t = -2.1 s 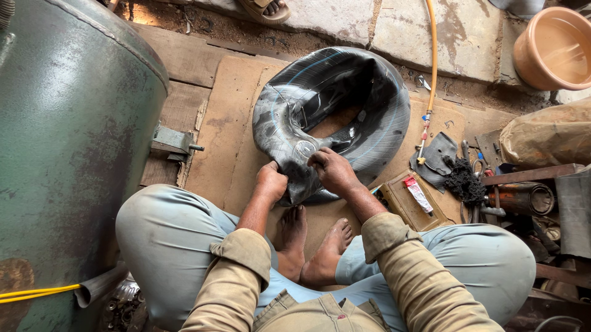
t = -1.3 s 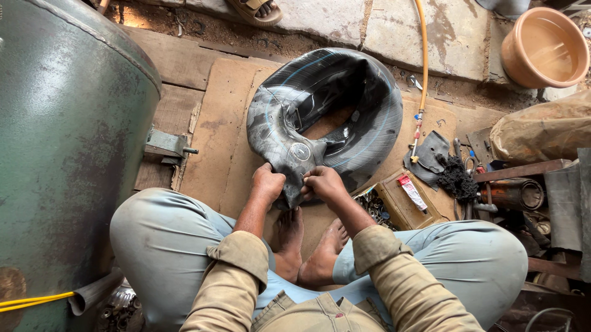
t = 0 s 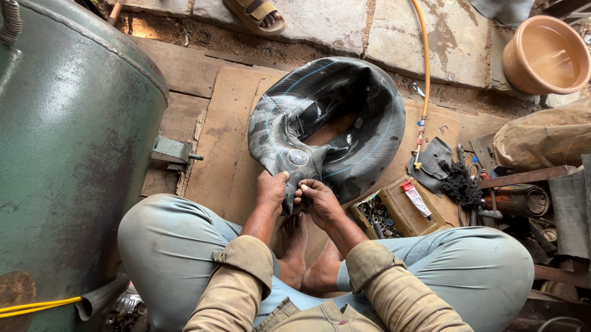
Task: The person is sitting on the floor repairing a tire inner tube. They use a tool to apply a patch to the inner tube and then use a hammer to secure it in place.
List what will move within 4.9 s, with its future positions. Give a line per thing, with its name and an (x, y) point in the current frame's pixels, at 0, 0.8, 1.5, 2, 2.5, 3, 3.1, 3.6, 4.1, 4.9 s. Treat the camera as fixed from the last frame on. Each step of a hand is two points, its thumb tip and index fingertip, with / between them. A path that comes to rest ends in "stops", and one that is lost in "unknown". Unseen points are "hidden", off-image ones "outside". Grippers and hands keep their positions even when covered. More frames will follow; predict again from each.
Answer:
left hand: (287, 173)/(286, 168) (287, 172)/(286, 168) (290, 173)/(289, 167) (292, 174)/(290, 168) (294, 173)/(292, 168) (295, 173)/(293, 170) (295, 173)/(293, 168) (296, 175)/(294, 168) (309, 180)/(302, 171) (293, 167)/(292, 182)
right hand: (304, 184)/(301, 184) (304, 183)/(300, 183) (306, 185)/(305, 187) (302, 181)/(305, 181) (305, 172)/(307, 169) (301, 144)/(303, 144) (302, 145)/(302, 146) outside/(344, 9) outside/(355, 8) (377, 44)/(368, 38)

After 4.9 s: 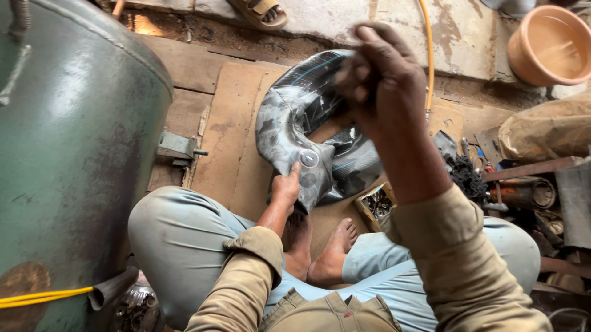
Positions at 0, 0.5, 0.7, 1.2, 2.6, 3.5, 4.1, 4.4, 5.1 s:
black rubber inner tube: (320, 126) (333, 122) (337, 120) stops
left hand: (297, 163)/(296, 178) (296, 160)/(297, 173) (296, 160)/(296, 172) (297, 158)/(295, 170) (294, 178)/(293, 171) (294, 178)/(294, 171) (293, 179)/(293, 170) (291, 179)/(292, 170) (311, 182)/(304, 173)
right hand: (380, 34)/(371, 29) (319, 177)/(318, 174) (318, 181)/(320, 178) (318, 181)/(320, 178) (325, 176)/(324, 175) (319, 174)/(321, 173) (319, 173)/(322, 173) (319, 168)/(319, 171) (301, 165)/(301, 160)

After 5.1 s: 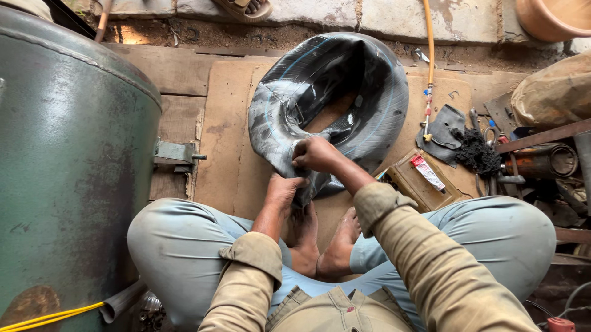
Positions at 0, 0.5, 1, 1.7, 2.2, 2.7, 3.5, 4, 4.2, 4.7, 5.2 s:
black rubber inner tube: (328, 112) (324, 114) (321, 116) (320, 118) (320, 118) (320, 118) (320, 119) (322, 120) (324, 122) (316, 123) (319, 126)
left hand: (306, 180)/(299, 170) (301, 182)/(293, 166) (300, 182)/(293, 168) (299, 182)/(293, 170) (299, 183)/(292, 171) (299, 182)/(291, 169) (303, 182)/(299, 175) (293, 156)/(286, 172) (277, 151)/(281, 175) (295, 164)/(290, 169) (282, 157)/(281, 173)
right hand: (295, 163)/(295, 157) (292, 165)/(296, 160) (292, 165)/(298, 160) (292, 164)/(296, 162) (294, 165)/(297, 161) (296, 166)/(298, 161) (308, 176)/(314, 172) (304, 185)/(309, 181) (307, 194)/(312, 191) (302, 180)/(308, 177) (302, 192)/(309, 187)

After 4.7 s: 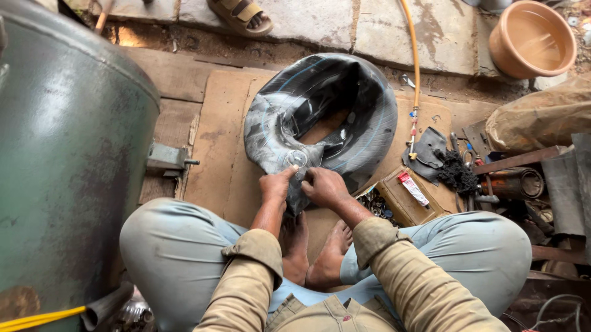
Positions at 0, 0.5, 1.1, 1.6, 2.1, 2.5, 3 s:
left hand: (297, 167)/(290, 172) (283, 160)/(280, 176) (281, 158)/(285, 163) (276, 156)/(279, 164) (277, 155)/(280, 163) stops
right hand: (304, 183)/(310, 180) (303, 194)/(310, 190) (319, 155)/(318, 157) (531, 121)/(517, 130) (381, 143)/(378, 136) (301, 177)/(302, 169) (303, 178)/(301, 175)

